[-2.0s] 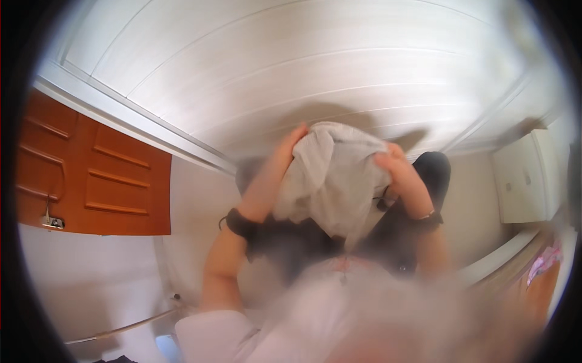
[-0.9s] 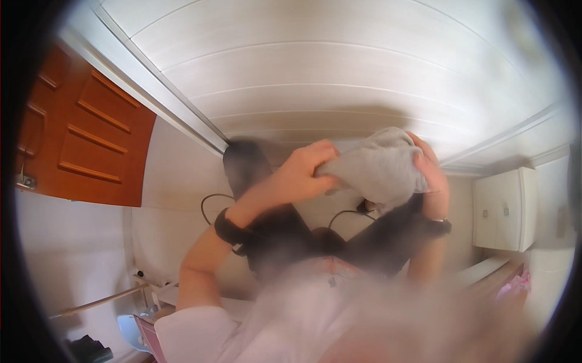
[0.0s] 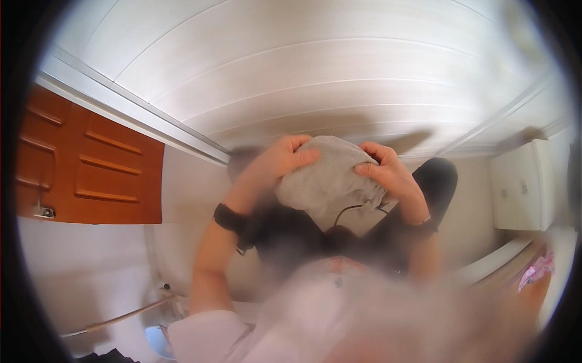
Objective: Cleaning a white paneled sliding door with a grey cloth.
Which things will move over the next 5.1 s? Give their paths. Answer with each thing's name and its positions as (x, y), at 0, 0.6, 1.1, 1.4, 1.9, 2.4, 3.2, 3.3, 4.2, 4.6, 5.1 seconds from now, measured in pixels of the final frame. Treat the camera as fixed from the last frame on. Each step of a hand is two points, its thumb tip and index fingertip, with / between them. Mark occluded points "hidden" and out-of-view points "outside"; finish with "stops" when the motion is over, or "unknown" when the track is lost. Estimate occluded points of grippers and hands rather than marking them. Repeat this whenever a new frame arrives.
grey cloth: (329, 174) (338, 164) (353, 153) (360, 154) (346, 159) (316, 135) (362, 84) (377, 16) (325, 52) (351, 113) (350, 119)
left hand: (317, 153)/(322, 149) (342, 180)/(346, 168) (315, 163)/(293, 119) (318, 160)/(355, 151) (338, 168)/(342, 150) (312, 149)/(309, 134) (339, 124)/(352, 49) (324, 36)/outside (301, 70)/(315, 47) (338, 128)/(345, 114) (336, 131)/(342, 117)
right hand: (355, 170)/(350, 154) (354, 191)/(351, 152) (368, 169)/(364, 136) (383, 150)/(384, 116) (373, 172)/(372, 120) (394, 160)/(394, 125) (381, 104)/(387, 50) (390, 42)/outside (358, 61)/(349, 40) (374, 118)/(364, 104) (373, 124)/(364, 114)

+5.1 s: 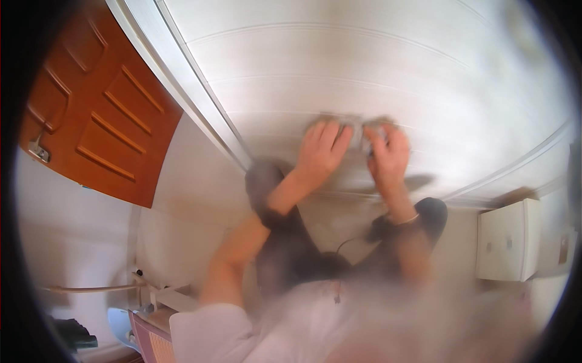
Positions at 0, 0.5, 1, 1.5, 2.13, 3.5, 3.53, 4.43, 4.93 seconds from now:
grey cloth: (355, 133) (359, 147) (259, 139) (418, 154) (247, 126) (231, 69) (245, 91) (399, 166) (449, 159)
left hand: (341, 143)/(348, 130) (347, 159)/(352, 146) (253, 156)/(254, 137) (404, 165)/(413, 151) (240, 144)/(236, 121) (235, 95)/(222, 69) (244, 113)/(236, 90) (391, 174)/(405, 167) (441, 166)/(457, 163)
right hand: (375, 143)/(369, 130) (379, 157)/(373, 141) (276, 143)/(273, 136) (422, 176)/(426, 155) (267, 130)/(251, 114) (261, 81)/(241, 55) (271, 104)/(255, 83) (406, 183)/(410, 164) (442, 177)/(459, 163)

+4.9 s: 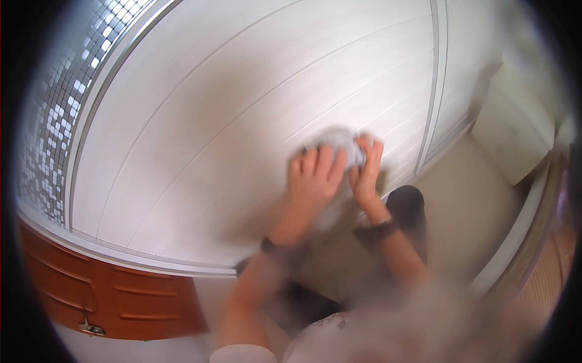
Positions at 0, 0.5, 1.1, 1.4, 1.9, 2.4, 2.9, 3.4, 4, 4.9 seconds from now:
grey cloth: (340, 149) (274, 95) (293, 135) (299, 117) (401, 146) (357, 193) (395, 143) (311, 171) (384, 110) (375, 107)
left hand: (334, 166)/(341, 150) (271, 138)/(269, 111) (283, 167)/(286, 142) (298, 141)/(299, 122) (402, 154)/(408, 146) (365, 204)/(368, 197) (406, 160)/(409, 151) (301, 194)/(305, 176) (387, 128)/(389, 108) (377, 128)/(376, 107)
right hand: (359, 161)/(356, 139) (312, 125)/(304, 89) (322, 155)/(317, 126) (309, 148)/(324, 119) (392, 160)/(406, 150) (348, 206)/(356, 201) (386, 163)/(399, 157) (329, 193)/(328, 166) (389, 137)/(398, 118) (382, 129)/(393, 114)

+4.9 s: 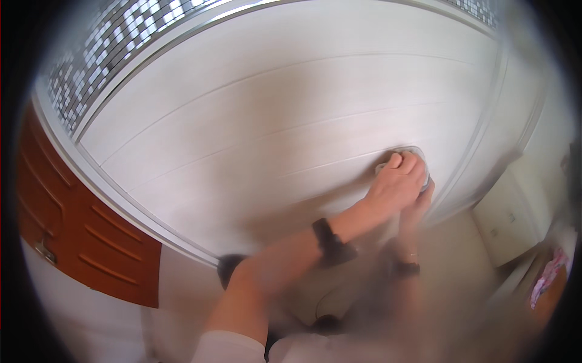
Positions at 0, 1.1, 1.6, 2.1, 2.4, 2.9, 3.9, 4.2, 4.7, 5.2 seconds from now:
grey cloth: (411, 162) (444, 66) (195, 92) (101, 166) (271, 286) outside (93, 305) (119, 311) (115, 292) (142, 321)
left hand: (408, 180)/(416, 163) (460, 85)/(460, 79) (182, 136)/(169, 99) (109, 192)/(78, 163) (164, 296)/(119, 279) outside (101, 310)/(90, 304) (124, 317)/(117, 311) (122, 299)/(109, 294) (142, 331)/(129, 324)
right hand: (406, 180)/(419, 172) (459, 94)/(474, 88) (252, 88)/(225, 59) (137, 159)/(107, 141) (351, 201)/(409, 152) outside (96, 308)/(89, 306) (122, 315)/(119, 311) (127, 298)/(115, 295) (162, 330)/(150, 319)

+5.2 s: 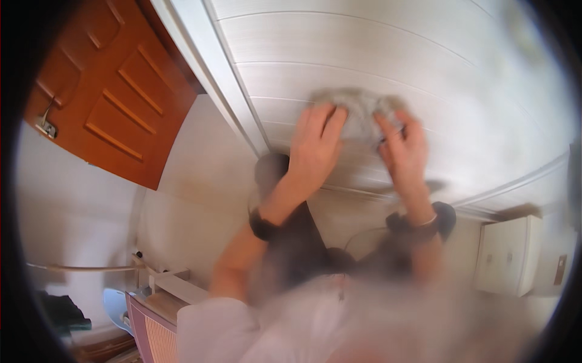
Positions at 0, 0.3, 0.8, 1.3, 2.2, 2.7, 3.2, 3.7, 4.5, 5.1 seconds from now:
grey cloth: (359, 114) (375, 135) (394, 110) (359, 142) (330, 128) (438, 155) (344, 129) (475, 180) (467, 185) (445, 166)
left hand: (334, 137)/(343, 110) (355, 146)/(364, 130) (370, 127)/(384, 104) (336, 157)/(349, 140) (311, 141)/(316, 116) (421, 162)/(431, 145) (319, 138)/(327, 117) (472, 175)/(475, 175) (419, 183)/(434, 175) (422, 185)/(424, 177)
right hand: (382, 136)/(384, 112) (393, 148)/(390, 133) (411, 136)/(413, 115) (372, 163)/(375, 145) (347, 141)/(351, 123) (440, 172)/(454, 158) (360, 142)/(364, 131) (467, 186)/(479, 182) (471, 184)/(474, 191) (441, 171)/(458, 173)

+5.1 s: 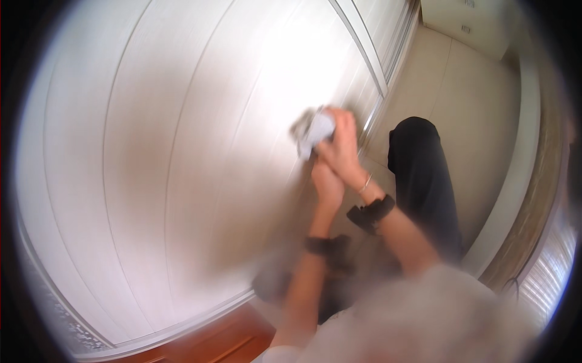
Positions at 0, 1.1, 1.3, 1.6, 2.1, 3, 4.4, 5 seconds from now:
grey cloth: (314, 132) (377, 88) (399, 103) (365, 156) (393, 104) (376, 129) (317, 240) (339, 157)
left hand: (338, 157)/(330, 149) (361, 133)/(357, 134) (383, 134)/(379, 135) (358, 185)/(353, 183) (379, 126)/(386, 138) (361, 160)/(368, 171) (322, 259)/(321, 258) (350, 220)/(346, 217)
right hand: (320, 138)/(327, 109) (370, 80)/(380, 77) (396, 95)/(408, 96) (364, 145)/(374, 150) (389, 96)/(398, 104) (373, 123)/(383, 126) (316, 237)/(313, 236) (330, 153)/(341, 147)

